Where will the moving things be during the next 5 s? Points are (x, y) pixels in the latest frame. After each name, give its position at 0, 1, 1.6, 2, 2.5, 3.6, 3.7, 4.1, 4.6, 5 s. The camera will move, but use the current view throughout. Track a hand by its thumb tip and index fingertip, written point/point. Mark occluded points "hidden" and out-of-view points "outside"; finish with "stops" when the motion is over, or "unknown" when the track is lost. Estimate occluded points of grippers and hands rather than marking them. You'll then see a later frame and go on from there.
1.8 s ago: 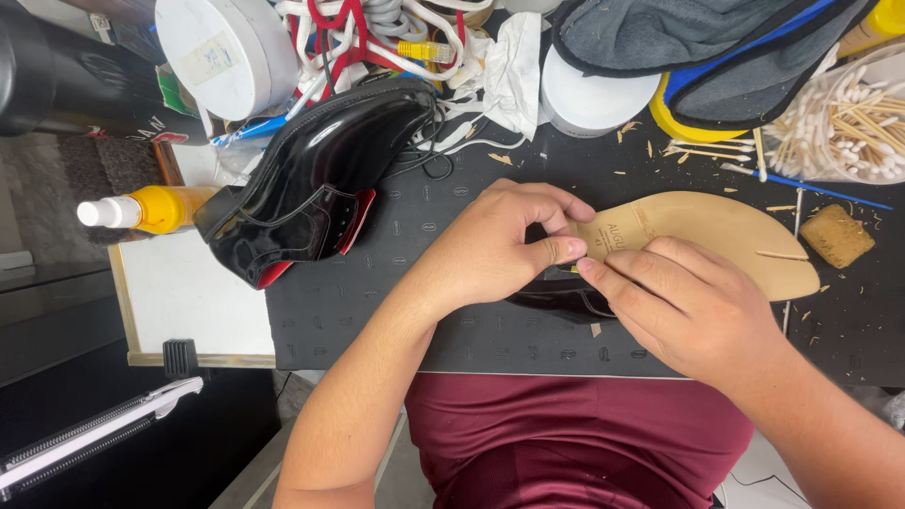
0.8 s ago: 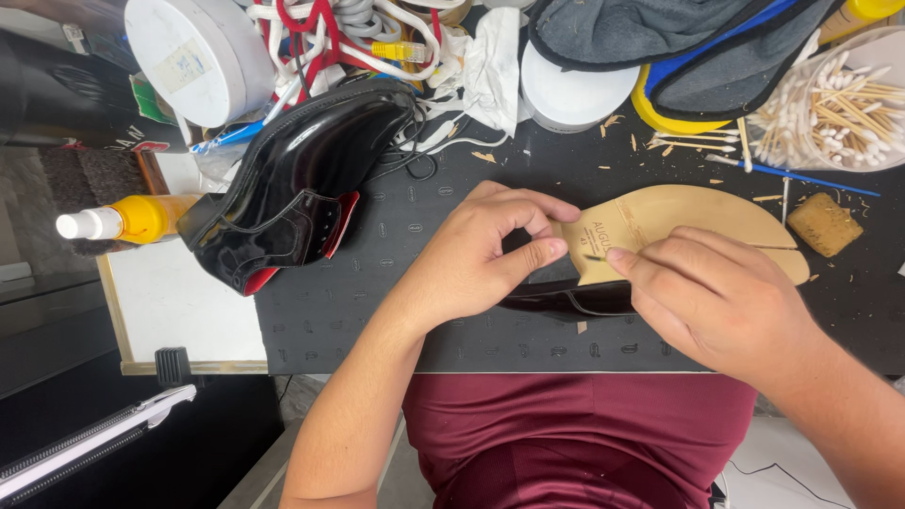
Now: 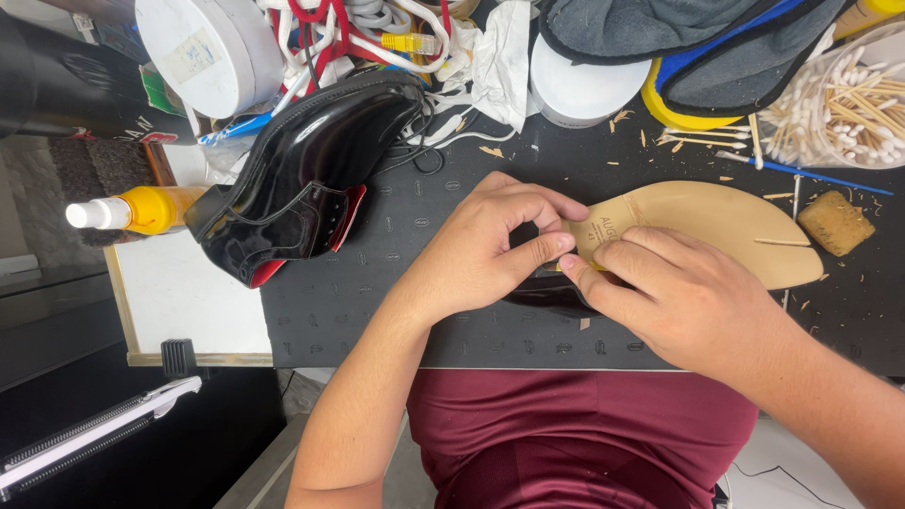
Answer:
yellow craft knife: (568, 269) hidden (562, 269) (561, 269) (590, 267) (597, 264) (598, 267) (606, 268) (593, 267) (571, 271)
left hand: (572, 244)/(555, 245) (570, 240)/(554, 240) (574, 241)/(560, 241) (575, 243)/(559, 243) (575, 242)/(558, 244) (573, 241)/(557, 243) (571, 243)/(555, 245) (553, 270)/(538, 259) (559, 268)/(542, 262) (560, 245)/(534, 250)
right hand: (600, 304)/(574, 273) (636, 292)/(614, 267) (592, 298)/(575, 268) (593, 297)/(569, 270) (585, 297)/(582, 286) (595, 294)/(587, 286) (595, 291)/(591, 286) (597, 293)/(586, 275) stops

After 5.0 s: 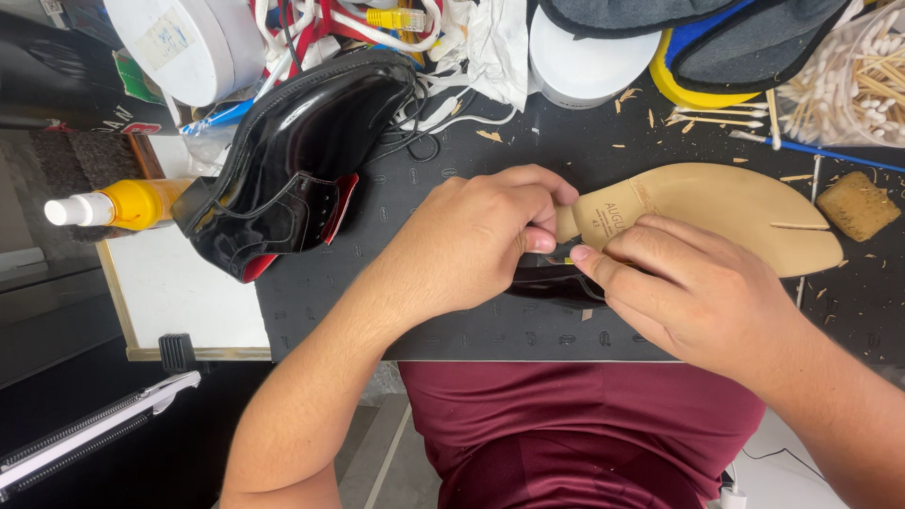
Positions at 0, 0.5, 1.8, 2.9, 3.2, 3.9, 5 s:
yellow craft knife: (570, 260) (564, 258) (563, 264) (564, 266) (563, 263) (564, 260) (737, 209)
left hand: (557, 233)/(531, 239) (561, 228)/(534, 235) (558, 236)/(538, 241) (557, 235)/(538, 242) (559, 236)/(533, 243) (559, 241)/(535, 242) (598, 263)/(572, 239)
right hand: (593, 280)/(586, 262) (590, 283)/(583, 265) (580, 284)/(592, 278) (602, 287)/(578, 261) (593, 287)/(579, 267) (597, 289)/(579, 264) (759, 225)/(761, 211)

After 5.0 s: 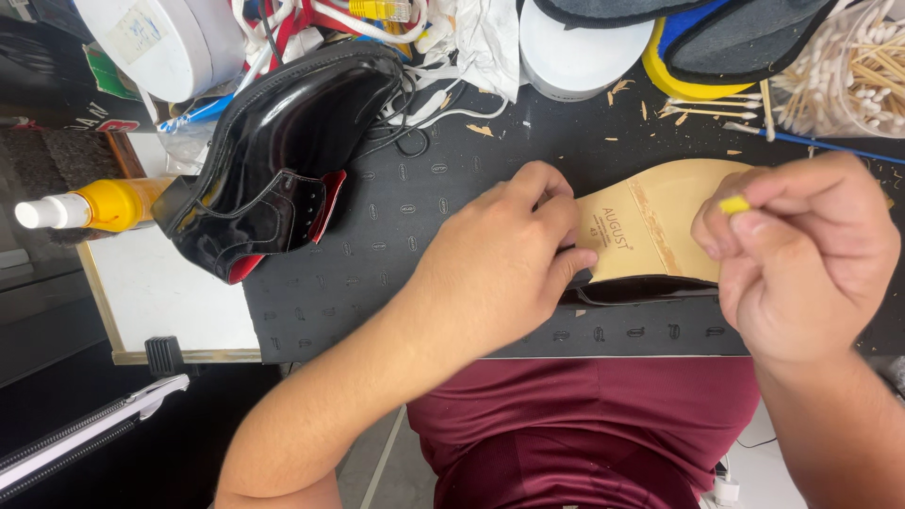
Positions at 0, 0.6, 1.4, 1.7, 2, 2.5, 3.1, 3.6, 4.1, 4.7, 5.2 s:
black patent shoe with tan sole: (645, 233) (659, 282) (582, 284) (574, 284) (572, 285) (573, 282) (599, 264) (597, 263) (574, 261) stops
yellow craft knife: (735, 205) (735, 221) (647, 292) (642, 300) (640, 298) (641, 294) (679, 226) (633, 239) (568, 223) (559, 223) (569, 225)
left hand: (594, 261)/(567, 236) (579, 290)/(580, 267) (530, 288)/(527, 279) (536, 272)/(521, 272) (526, 248)/(523, 244) (527, 274)/(528, 255) (563, 208)/(555, 195) (567, 195)/(540, 193) (559, 189)/(543, 199) (558, 187)/(550, 190) (561, 186)/(550, 189)
right hand: (758, 220)/(760, 207) (756, 223)/(736, 225) (563, 303)/(645, 293) (557, 304)/(640, 298) (556, 304)/(639, 297) (555, 301)/(638, 298) (631, 246)/(674, 234) (624, 248)/(639, 232) (584, 244)/(609, 245) (582, 261)/(587, 245) (590, 270)/(612, 264)

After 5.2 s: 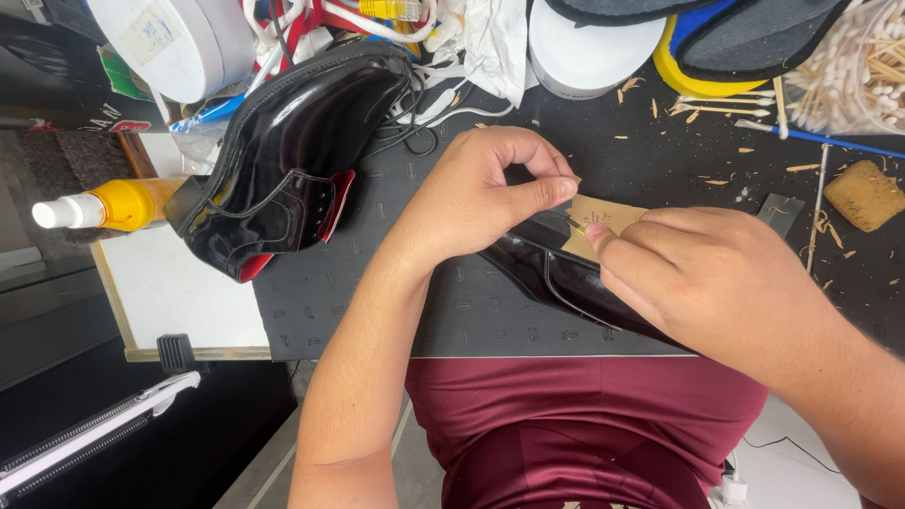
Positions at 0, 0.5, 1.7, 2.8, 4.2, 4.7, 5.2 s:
black patent shoe with tan sole: (583, 264) (583, 264) (587, 265) (586, 264) (613, 267) (554, 254) (548, 261)
yellow craft knife: (581, 228) (569, 224) (584, 231) (583, 230) (755, 277) (673, 309) (681, 313)
left hand: (573, 188)/(561, 190) (570, 188)/(565, 189) (570, 190)/(558, 195) (567, 191)/(552, 195) (533, 194)/(543, 180) (589, 286)/(432, 204) (551, 303)/(594, 154)
right hand: (601, 273)/(625, 267) (599, 255)/(595, 236) (615, 268)/(615, 252) (607, 268)/(618, 258) (730, 279)/(744, 273) (673, 317)/(684, 312) (666, 312)/(669, 303)

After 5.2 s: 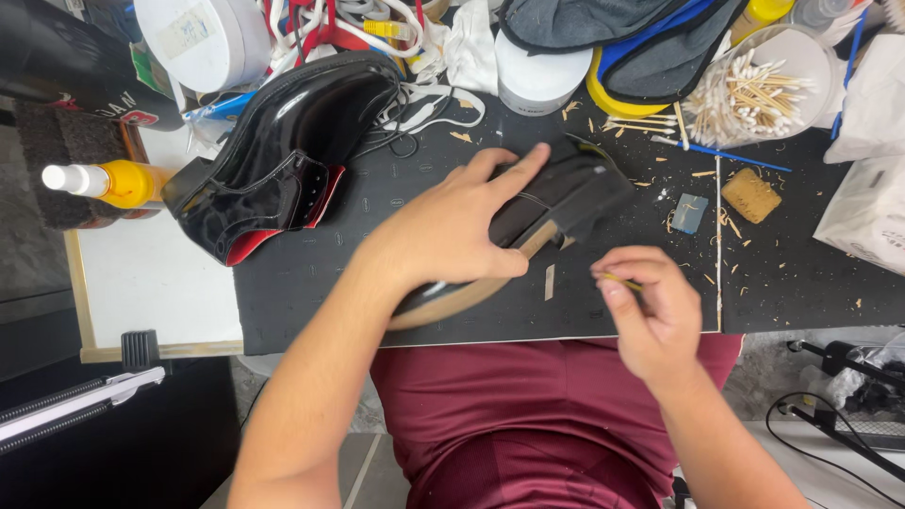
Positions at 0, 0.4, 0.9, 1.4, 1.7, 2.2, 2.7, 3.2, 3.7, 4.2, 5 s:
black patent shoe with tan sole: (512, 233) (496, 177) (500, 153) (488, 163) (493, 164) (480, 173) (503, 177) (559, 133) (581, 143) (575, 148) (577, 137)
yellow craft knife: (622, 281) (644, 236) (649, 215) (621, 211) (593, 205) (612, 213) (604, 227) (586, 213) (599, 175) (564, 160) (541, 166)
left hand: (515, 269)/(544, 145) (531, 208)/(599, 162) (565, 197)/(587, 230) (571, 217)/(589, 238) (581, 218)/(598, 235) (560, 232)/(563, 263) (552, 265)/(531, 290) (564, 233)/(508, 203) (525, 208)/(499, 176) (502, 159)/(491, 163) (501, 158)/(490, 162)
right hand: (611, 282)/(612, 273) (626, 237)/(635, 229) (635, 214)/(644, 206) (625, 211)/(633, 201) (612, 215)/(607, 191) (607, 221)/(606, 196) (605, 230)/(601, 231) (587, 222)/(591, 218) (607, 181)/(625, 174) (559, 174)/(572, 158) (527, 182)/(545, 168)

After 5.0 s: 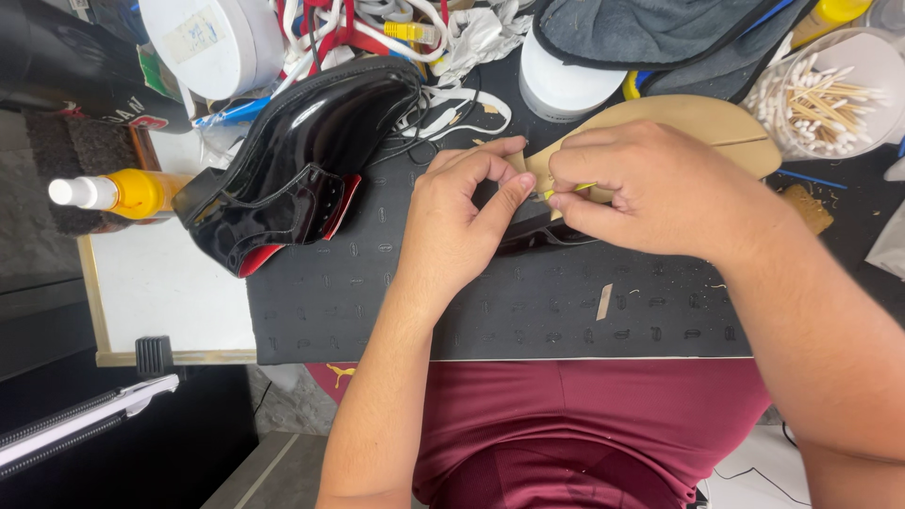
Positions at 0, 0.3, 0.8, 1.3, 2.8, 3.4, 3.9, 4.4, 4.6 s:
black patent shoe with tan sole: (615, 163) (608, 160) (600, 164) (605, 161) (611, 192) (545, 268) (490, 281) (455, 289) (452, 254)
yellow craft knife: (573, 189) (573, 188) (602, 180) (572, 192) (647, 386) stops
left hand: (531, 180)/(518, 183) (529, 177)/(519, 181) (528, 176)/(517, 183) (525, 177)/(517, 182) (518, 188)/(508, 191) (464, 270)/(450, 263) (371, 340)/(365, 335) (377, 299)/(372, 303) (389, 262)/(385, 269)
right hand: (558, 209)/(578, 194) (553, 210)/(575, 197) (576, 196)/(596, 193) (559, 211)/(578, 203) (640, 322)/(607, 310) (580, 397)/(563, 384) (534, 408)/(522, 399) (522, 376)/(515, 367) (522, 357)/(516, 347)

